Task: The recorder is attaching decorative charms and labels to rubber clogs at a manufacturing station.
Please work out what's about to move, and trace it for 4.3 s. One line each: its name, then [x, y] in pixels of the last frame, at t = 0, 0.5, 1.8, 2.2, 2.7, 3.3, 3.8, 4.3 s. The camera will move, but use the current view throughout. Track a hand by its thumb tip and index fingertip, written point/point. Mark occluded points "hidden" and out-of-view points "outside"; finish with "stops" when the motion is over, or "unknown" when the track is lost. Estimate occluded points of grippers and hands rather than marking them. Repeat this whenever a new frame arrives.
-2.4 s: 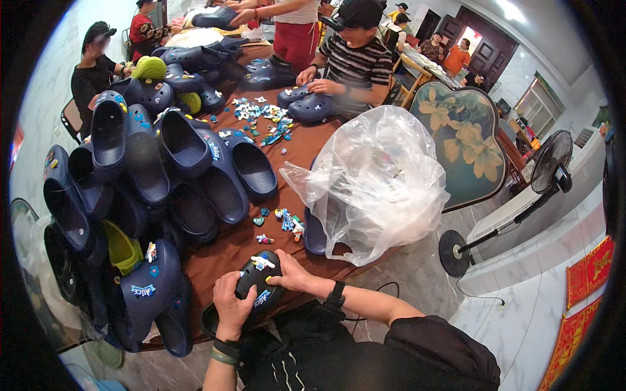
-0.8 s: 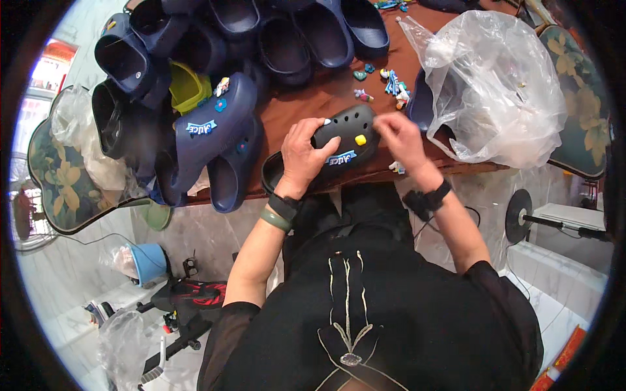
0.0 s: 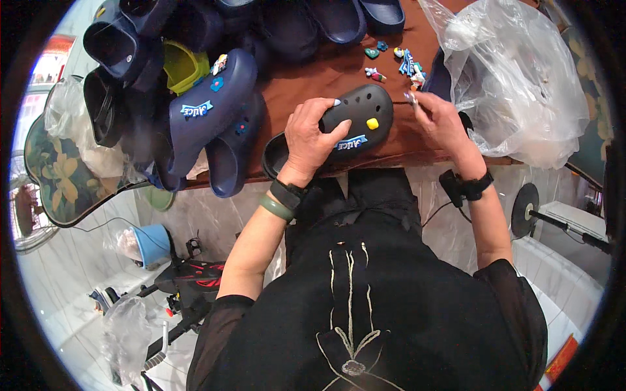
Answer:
white cartoon charm: [411, 99] [367, 95] [365, 95] [364, 96] [366, 98] [364, 94] [368, 97] [372, 97]
right hand: [415, 110]/[410, 98] [387, 112]/[374, 97] [377, 95]/[368, 78] [367, 100]/[372, 97] [383, 103]/[370, 93] [372, 98]/[376, 93] [371, 100]/[375, 94] [396, 105]/[393, 96]

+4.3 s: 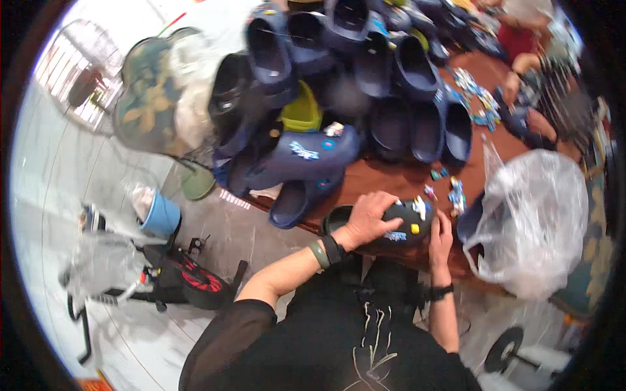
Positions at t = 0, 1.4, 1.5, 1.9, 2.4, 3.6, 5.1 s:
black rubber clog: [386, 223] [287, 111] [292, 109] [296, 112] stops
white cartoon charm: [420, 206] [313, 77] [316, 77] [322, 80] stops
navy clog with charms: [456, 127] [456, 127] [456, 127] [456, 127] [453, 124] [424, 185] [387, 210]
left hand: [397, 220]/[394, 199] [264, 113]/[260, 109] [265, 117]/[260, 108] [279, 150]/[265, 126] [355, 263]/[354, 248] [404, 208]/[405, 188] [358, 216]/[365, 206]
right hand: [434, 219]/[435, 211] [422, 226]/[424, 222] [429, 223]/[430, 220] [465, 201]/[472, 193] [457, 138]/[464, 150] [409, 234]/[419, 223] [414, 360]/[415, 354]

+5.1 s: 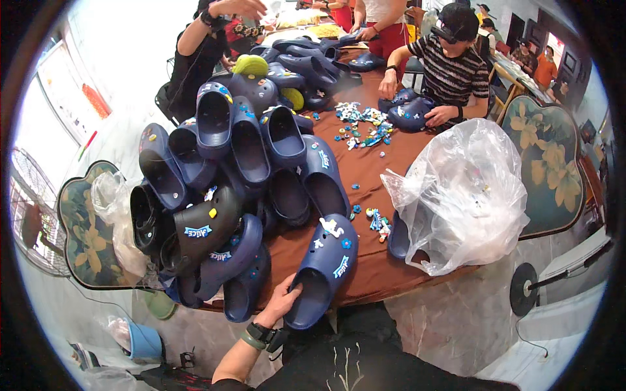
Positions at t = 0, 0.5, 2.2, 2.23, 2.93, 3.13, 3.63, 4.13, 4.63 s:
navy clog with charms: [323, 270] [322, 267] [306, 269] stops
left hand: [301, 286]/[304, 274] [299, 283]/[302, 274] [289, 276]/[287, 274] [288, 276]/[287, 274] [285, 278]/[285, 277] [283, 275]/[286, 279] [280, 275]/[278, 270] [309, 279]/[300, 279] [319, 278]/[315, 275]
right hand: [432, 366]/[431, 361] [514, 378]/[499, 378] [377, 138]/[373, 131] [376, 135]/[374, 129] [368, 186]/[366, 181] [342, 184]/[347, 176] [366, 218]/[371, 214] [363, 119]/[363, 116] [356, 102]/[349, 76]

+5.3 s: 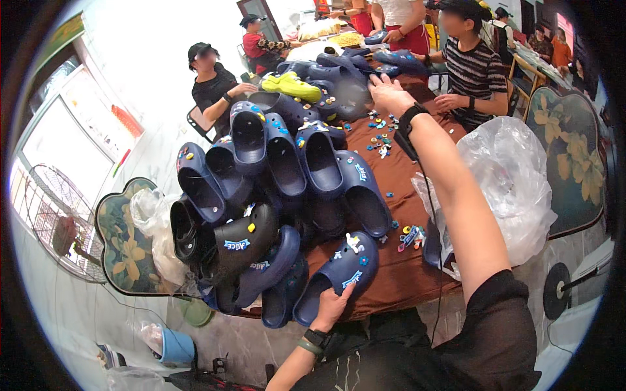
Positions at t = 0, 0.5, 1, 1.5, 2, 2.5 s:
right hand: [369, 104]/[371, 86] [373, 111]/[372, 92] [388, 120]/[384, 110] [411, 116]/[410, 110] [406, 106]/[392, 94] [395, 108]/[391, 103]

